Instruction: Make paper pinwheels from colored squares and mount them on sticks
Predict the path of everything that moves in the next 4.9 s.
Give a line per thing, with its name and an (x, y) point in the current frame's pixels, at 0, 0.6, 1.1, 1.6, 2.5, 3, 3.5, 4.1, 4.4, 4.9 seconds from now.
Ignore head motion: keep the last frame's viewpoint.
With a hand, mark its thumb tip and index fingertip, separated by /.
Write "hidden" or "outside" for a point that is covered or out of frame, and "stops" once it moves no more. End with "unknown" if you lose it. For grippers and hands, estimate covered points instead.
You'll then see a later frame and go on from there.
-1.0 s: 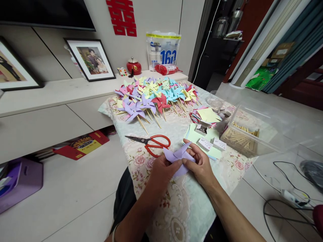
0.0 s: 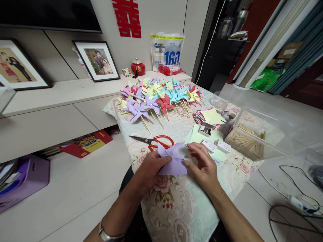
left hand: (175, 159)/(176, 156) (172, 157)/(173, 155) (173, 160)/(174, 156) (176, 161)/(175, 161) (178, 163)/(179, 162) (178, 163)/(178, 162) (177, 164)/(177, 165) (178, 165)/(176, 166) stops
right hand: (185, 161)/(187, 147) (181, 164)/(175, 158) (182, 165)/(174, 163) (180, 166)/(178, 170) (182, 166)/(183, 170) (182, 166)/(184, 169) (182, 167)/(182, 169) (182, 165)/(184, 171) (183, 167)/(184, 171) (184, 167)/(183, 171)

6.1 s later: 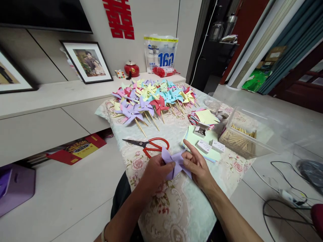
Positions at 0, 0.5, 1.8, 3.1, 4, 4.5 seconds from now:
purple paper pinwheel: (176, 163) (177, 161) (179, 156) (176, 151) stops
left hand: (179, 163)/(178, 162) (183, 163)/(181, 159) (180, 154)/(178, 155) (176, 150)/(175, 150) (179, 152)/(178, 151) (178, 152)/(178, 151)
right hand: (183, 159)/(183, 140) (180, 163)/(187, 138) (197, 131)/(198, 126) (188, 154)/(187, 152) (179, 152)/(178, 156) (181, 151)/(180, 156)

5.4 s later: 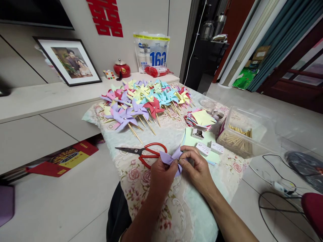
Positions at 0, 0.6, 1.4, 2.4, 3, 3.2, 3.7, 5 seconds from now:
left hand: (178, 161)/(176, 161) (180, 161)/(179, 161) (179, 161)/(177, 161) (181, 161)/(179, 155) (182, 162)/(182, 156) (183, 162)/(181, 157) (182, 161)/(178, 157) (181, 161)/(177, 160)
right hand: (180, 159)/(180, 161) (180, 160)/(181, 146) (180, 158)/(180, 147) (184, 158)/(182, 148) (183, 157)/(182, 147) (182, 159)/(181, 148) (181, 160)/(181, 148) (236, 133)/(235, 136)

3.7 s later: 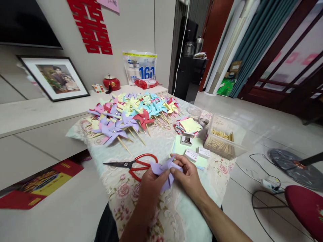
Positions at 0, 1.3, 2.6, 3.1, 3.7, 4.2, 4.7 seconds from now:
purple paper pinwheel: (167, 171) (167, 171) (164, 170) (167, 170) (162, 223) (153, 234) (175, 193)
wooden stick: hidden hidden (164, 196) (164, 197) (161, 183) (162, 180) (158, 193)
left hand: (171, 169)/(168, 166) (170, 169)/(167, 169) (167, 169)/(162, 169) (168, 170)/(167, 170) (150, 165)/(160, 171) (163, 165)/(165, 162) (163, 167)/(165, 164)
right hand: (170, 168)/(169, 157) (220, 137)/(220, 140) (178, 174)/(171, 159) (170, 170)/(172, 169) (168, 225)/(169, 222) (166, 228)/(165, 235) (179, 189)/(178, 187)

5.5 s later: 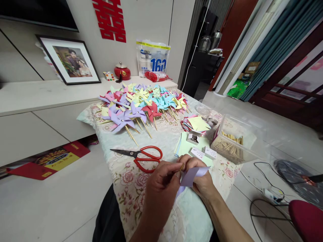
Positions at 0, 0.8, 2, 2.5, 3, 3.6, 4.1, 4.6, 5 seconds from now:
purple paper pinwheel: (190, 178) (195, 207) (193, 210) (191, 209) (191, 210) (192, 213) (190, 212) stops
wooden stick: (180, 175) (186, 187) (186, 189) (185, 190) (184, 190) (185, 192) stops
left hand: (181, 173)/(184, 167) (182, 199)/(188, 190) (182, 201)/(187, 194) (179, 201)/(186, 193) (177, 200)/(185, 193) (176, 205)/(186, 198) (180, 201)/(183, 195) (176, 201)/(184, 198) (178, 201)/(184, 200)
right hand: (184, 176)/(188, 175) (201, 197)/(189, 195) (202, 198)/(190, 197) (201, 198)/(188, 196) (200, 197)/(188, 197) (196, 199)/(188, 199) (196, 199)/(187, 199) (196, 196)/(187, 204) (196, 195)/(187, 201)

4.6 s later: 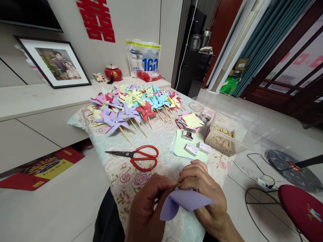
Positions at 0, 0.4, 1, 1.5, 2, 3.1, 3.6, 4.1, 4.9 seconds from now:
purple paper pinwheel: (182, 202) (183, 202) (183, 205) (186, 208) (183, 202) (164, 139) (165, 136) (166, 138) (163, 137)
left hand: (171, 194)/(178, 190) (173, 194)/(179, 192) (173, 197)/(179, 195) (166, 199)/(177, 194) (167, 203)/(180, 194) (170, 142)/(168, 139) (171, 138)/(169, 139) (170, 138)/(169, 139) (168, 137)/(167, 135)
right hand: (189, 187)/(181, 195) (189, 186)/(181, 192) (191, 193)/(179, 191) (191, 192)/(180, 193) (188, 188)/(180, 192) (164, 138)/(165, 135) (165, 134)/(164, 128) stops

